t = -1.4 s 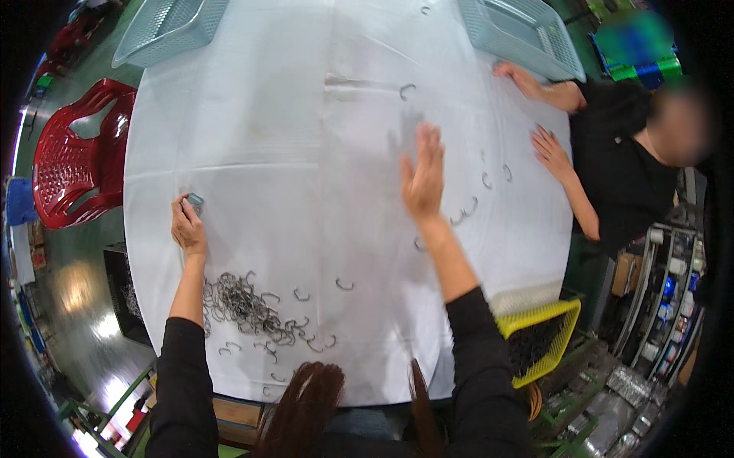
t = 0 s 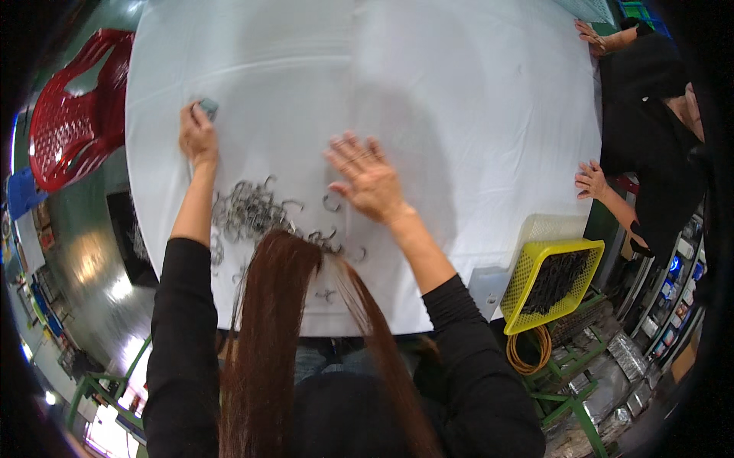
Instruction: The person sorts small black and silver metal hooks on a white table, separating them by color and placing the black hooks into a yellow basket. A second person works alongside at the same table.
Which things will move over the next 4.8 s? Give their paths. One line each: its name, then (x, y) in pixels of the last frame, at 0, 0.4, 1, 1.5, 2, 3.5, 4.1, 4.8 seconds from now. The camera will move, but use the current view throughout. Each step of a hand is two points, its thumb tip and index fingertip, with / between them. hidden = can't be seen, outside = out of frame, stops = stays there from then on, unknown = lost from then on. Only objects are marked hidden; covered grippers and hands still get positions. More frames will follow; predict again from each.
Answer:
pile of silver metal hooks: (252, 214) (270, 209) (228, 218) (212, 220) (159, 247) (146, 253) stops
small teal gadget: (206, 109) (174, 194) (162, 309) (177, 328) (182, 336) (182, 347) (220, 355) (219, 373)
gray-blue smartphone: (486, 292) (486, 292) (486, 292) (486, 292) (486, 292) (486, 292) (482, 282) (290, 299)
left hand: (196, 108)/(197, 102) (162, 199)/(171, 191) (156, 314)/(159, 307) (172, 332)/(174, 327) (178, 340)/(179, 335) (175, 347)/(177, 341) (213, 353)/(215, 350) (212, 374)/(214, 370)
right hand: (331, 187)/(330, 153) (333, 189)/(347, 160) (328, 211)/(336, 189) (187, 212)/(189, 183) (136, 249)/(132, 234) (208, 264)/(200, 246) (451, 292)/(492, 285) (297, 310)/(319, 286)

